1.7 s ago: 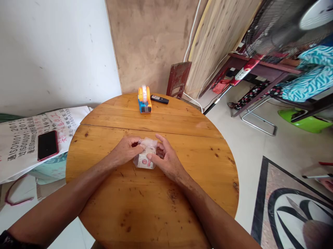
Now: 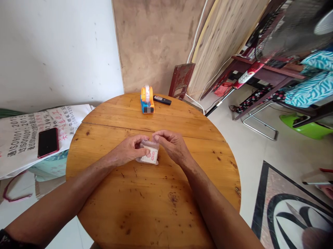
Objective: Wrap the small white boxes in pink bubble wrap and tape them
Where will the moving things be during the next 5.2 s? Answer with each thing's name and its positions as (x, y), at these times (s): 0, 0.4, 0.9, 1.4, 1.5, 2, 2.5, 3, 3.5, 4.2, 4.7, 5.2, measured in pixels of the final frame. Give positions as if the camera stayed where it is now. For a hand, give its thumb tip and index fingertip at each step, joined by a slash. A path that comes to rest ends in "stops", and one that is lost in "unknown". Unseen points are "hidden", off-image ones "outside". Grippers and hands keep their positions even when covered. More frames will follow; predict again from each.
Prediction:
left hand: (150, 152)/(153, 143) (152, 149)/(152, 146) (150, 148)/(151, 147) stops
right hand: (156, 137)/(153, 140) (152, 143)/(148, 145) (152, 144)/(148, 146) (153, 146)/(148, 148) (153, 146)/(148, 148) (155, 148)/(150, 150) (153, 150)/(150, 155) (153, 151)/(149, 155) (154, 150)/(150, 152) stops

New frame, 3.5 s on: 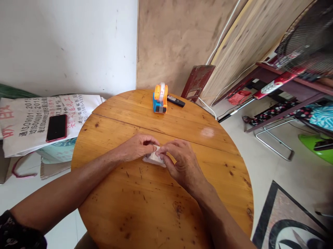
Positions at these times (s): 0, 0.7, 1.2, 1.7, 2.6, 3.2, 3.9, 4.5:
right hand: (164, 154)/(159, 156) (165, 153)/(159, 156) (164, 153)/(158, 155) (164, 153)/(158, 154) (163, 152)/(157, 151) (166, 152)/(158, 150) (162, 156)/(156, 153) (162, 152)/(156, 146)

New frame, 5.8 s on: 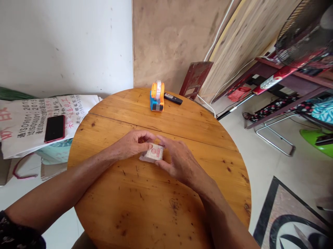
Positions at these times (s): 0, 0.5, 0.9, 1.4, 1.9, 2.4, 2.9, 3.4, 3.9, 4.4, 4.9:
small white box with red logo: (153, 152) (155, 155) (154, 155) (155, 155) (158, 160) (156, 168) (158, 167) (150, 175) (149, 170) (150, 158) (150, 158)
pink bubble wrap sheet: (152, 153) (154, 155) (152, 155) (153, 155) (157, 156) (160, 160) (161, 158) (154, 163) (157, 155) (159, 144) (159, 144)
left hand: (154, 147)/(157, 142) (151, 138)/(152, 134) (152, 143)/(153, 139) (151, 148)/(155, 141) (157, 162)/(165, 135) (159, 170)/(166, 133) (159, 160)/(167, 145) (152, 150)/(163, 139) (147, 132)/(154, 126) (148, 132)/(146, 126) (155, 142)/(148, 128)
right hand: (159, 159)/(153, 138) (164, 158)/(161, 149) (162, 158)/(158, 156) (164, 150)/(161, 152) (168, 143)/(167, 147) (182, 132)/(182, 136) (182, 129)/(180, 133) (157, 146)/(165, 152) (173, 135)/(175, 142) (176, 131)/(175, 134) (168, 138)/(162, 137)

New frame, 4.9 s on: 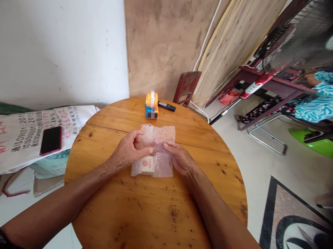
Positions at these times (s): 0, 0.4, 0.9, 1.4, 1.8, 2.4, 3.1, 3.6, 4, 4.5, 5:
small white box with red logo: (147, 165) (147, 165) (147, 165) (147, 165) (147, 165) (150, 160) (203, 159) stops
pink bubble wrap sheet: (154, 151) (153, 151) (152, 147) (153, 150) (147, 164) (147, 166) (151, 160) (151, 159) (150, 159) stops
left hand: (151, 149)/(144, 136) (142, 143)/(142, 134) (134, 135)/(132, 127) (142, 142)/(144, 135) (137, 153)/(144, 154) (139, 164)/(152, 138) (152, 174)/(157, 144) (152, 174)/(154, 144) (145, 179)/(149, 141) (144, 167)/(148, 138) (141, 170)/(147, 138)
right hand: (162, 144)/(157, 143) (166, 140)/(162, 144) (175, 138)/(177, 138) (169, 143)/(164, 145) (163, 187)/(167, 198) (154, 170)/(145, 150) (204, 161)/(203, 145) (159, 150)/(158, 139) (160, 150)/(164, 139) stops

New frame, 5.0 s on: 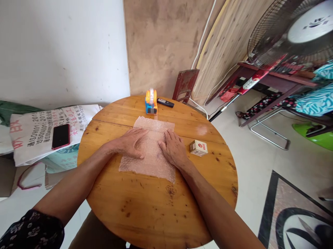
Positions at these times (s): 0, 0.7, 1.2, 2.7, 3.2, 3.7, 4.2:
small white box with red logo: (198, 148) (198, 148) (198, 148) (130, 144) (157, 137) (152, 143) (152, 144)
left hand: (143, 158)/(148, 131) (148, 152)/(152, 137) (149, 166)/(155, 144) unknown
right hand: (160, 141)/(165, 132) (161, 140)/(167, 132) (162, 139)/(166, 132) (135, 152)/(137, 140) (156, 144)/(158, 136) (154, 151)/(152, 139) (155, 152)/(153, 141)

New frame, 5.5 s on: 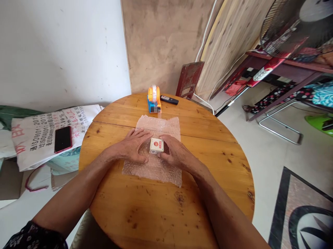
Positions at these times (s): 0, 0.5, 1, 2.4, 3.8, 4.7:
pink bubble wrap sheet: (155, 149) (157, 150) (157, 149) (160, 140) (153, 139) (157, 137)
left hand: (145, 160)/(153, 134) (145, 173)/(148, 161) (148, 164)/(151, 166) (158, 145)/(155, 147) (152, 141)/(150, 138) (144, 148)/(142, 147)
right hand: (161, 154)/(157, 143) (159, 152)/(158, 144) (160, 154)/(157, 142) (166, 146)/(173, 149) (157, 155)/(155, 151) (159, 152)/(154, 150)

